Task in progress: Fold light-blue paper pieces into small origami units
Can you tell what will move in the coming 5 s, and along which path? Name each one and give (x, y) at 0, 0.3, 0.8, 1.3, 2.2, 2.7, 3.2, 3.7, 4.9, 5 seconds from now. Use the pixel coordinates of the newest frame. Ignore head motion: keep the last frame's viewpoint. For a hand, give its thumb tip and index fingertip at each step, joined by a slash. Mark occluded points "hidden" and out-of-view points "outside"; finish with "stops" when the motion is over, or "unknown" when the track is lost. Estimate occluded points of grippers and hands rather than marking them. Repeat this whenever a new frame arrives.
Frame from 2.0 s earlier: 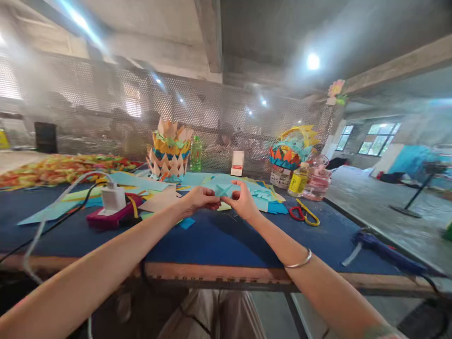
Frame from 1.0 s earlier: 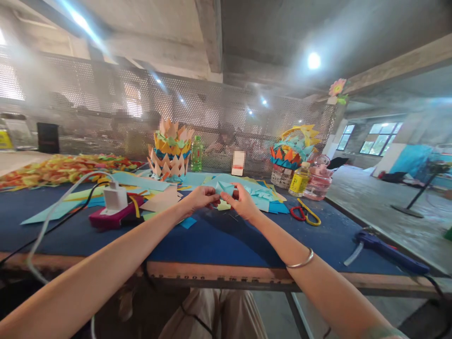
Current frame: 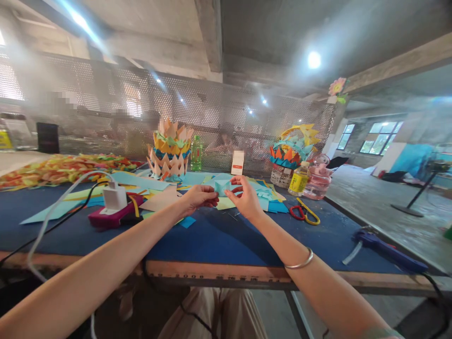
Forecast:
right hand: (226, 191)/(230, 182) (226, 193)/(224, 191) (222, 197)/(224, 191) (223, 197)/(225, 196) (227, 194)/(223, 194) (228, 197)/(223, 198) (227, 198)/(221, 199) (223, 195)/(234, 180) (222, 199)/(227, 185) (221, 199)/(226, 186)

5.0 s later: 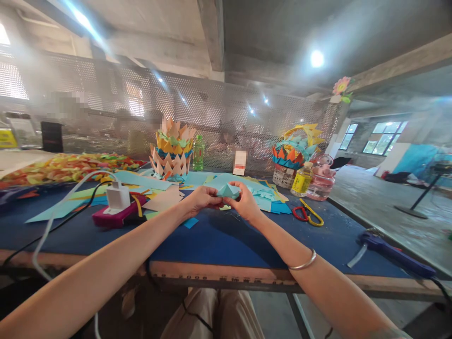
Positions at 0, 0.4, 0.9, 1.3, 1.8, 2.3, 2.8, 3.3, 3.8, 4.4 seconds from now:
right hand: (224, 200)/(229, 186) (223, 199)/(229, 189) (231, 191)/(229, 197) (230, 192)/(227, 197) (235, 189)/(236, 184) (233, 191)/(230, 190) (227, 196)/(228, 196) (227, 195)/(225, 193) (228, 195)/(224, 194) (229, 196)/(225, 197)

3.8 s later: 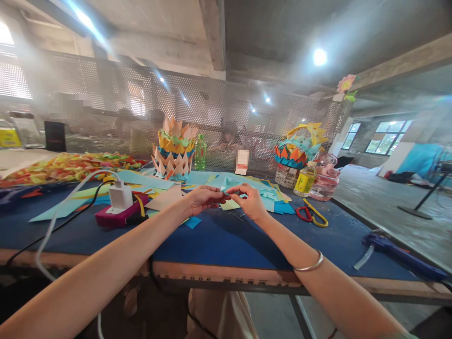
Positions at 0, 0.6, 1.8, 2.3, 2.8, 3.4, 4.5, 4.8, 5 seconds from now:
right hand: (231, 195)/(227, 194) (231, 195)/(228, 196) (234, 198)/(226, 198) (228, 194)/(237, 184) (228, 196)/(235, 185) (231, 195)/(230, 194) stops

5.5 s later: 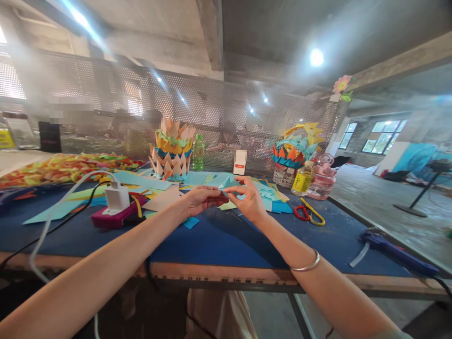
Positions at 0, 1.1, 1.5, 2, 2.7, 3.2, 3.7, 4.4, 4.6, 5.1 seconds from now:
left hand: (223, 194)/(224, 194) (221, 188)/(220, 191) (227, 191)/(224, 194) (228, 196)/(223, 197) (228, 196)/(222, 195) (226, 193)/(219, 193) (222, 183)/(220, 188) (222, 185)/(219, 189) stops
right hand: (230, 193)/(224, 191) (231, 191)/(237, 173) (225, 194)/(228, 196) (224, 195)/(229, 200) (224, 195)/(236, 202) (230, 189)/(232, 195) stops

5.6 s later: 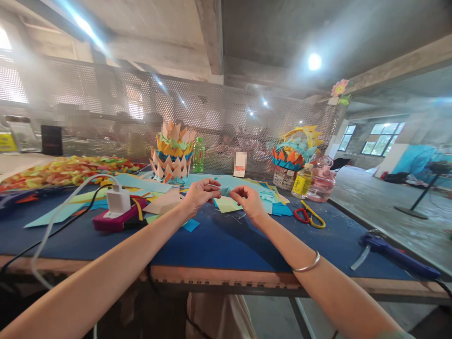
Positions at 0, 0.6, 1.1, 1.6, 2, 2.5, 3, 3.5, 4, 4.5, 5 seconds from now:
light-blue folded origami paper: (225, 191) (226, 194) (226, 195) (229, 197) (229, 196) (229, 196) (227, 198) (230, 214) (233, 224) stops
left hand: (225, 193)/(221, 186) (228, 196)/(226, 199) (229, 199)/(225, 201) (228, 201)/(227, 203) (226, 200)/(224, 201) (228, 200)/(224, 201) (229, 198)/(225, 203) (229, 212)/(229, 212) (229, 220)/(232, 222) (227, 225)/(229, 224) (227, 224)/(233, 221)
right hand: (230, 192)/(233, 195) (228, 194)/(233, 192) (226, 200)/(229, 195) (223, 203)/(227, 194) (226, 204)/(227, 195) (232, 205)/(229, 192) (229, 197)/(226, 198) (234, 215)/(231, 210) (239, 224)/(234, 220) (240, 227)/(241, 225) (242, 228)/(241, 223)

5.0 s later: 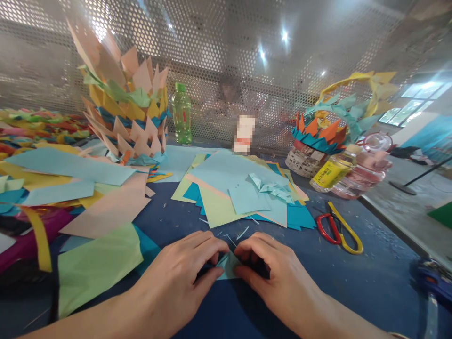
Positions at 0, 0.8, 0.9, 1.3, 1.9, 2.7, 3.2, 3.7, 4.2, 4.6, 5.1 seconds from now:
light-blue folded origami paper: (229, 266) (231, 265) (230, 264) (229, 262) (230, 261) (228, 259) (228, 257) (228, 257) (229, 259) (232, 262) (233, 261)
left hand: (217, 264)/(226, 259) (221, 257)/(226, 261) (220, 254)/(227, 261) (219, 255)/(224, 267) (209, 267)/(225, 274) (220, 295)/(233, 279) (219, 287)/(230, 278) (224, 293)/(234, 281) (223, 288)/(231, 286) (222, 287)/(238, 279) (223, 288)/(238, 278)
right hand: (241, 269)/(240, 262) (241, 259)/(235, 262) (242, 257)/(236, 261) (242, 260)/(235, 265) (249, 267)/(240, 275) (245, 271)/(240, 274) (246, 269)/(239, 270) (247, 268)/(241, 273) (248, 269)/(239, 269) (257, 255)/(249, 257) (265, 252)/(259, 255)

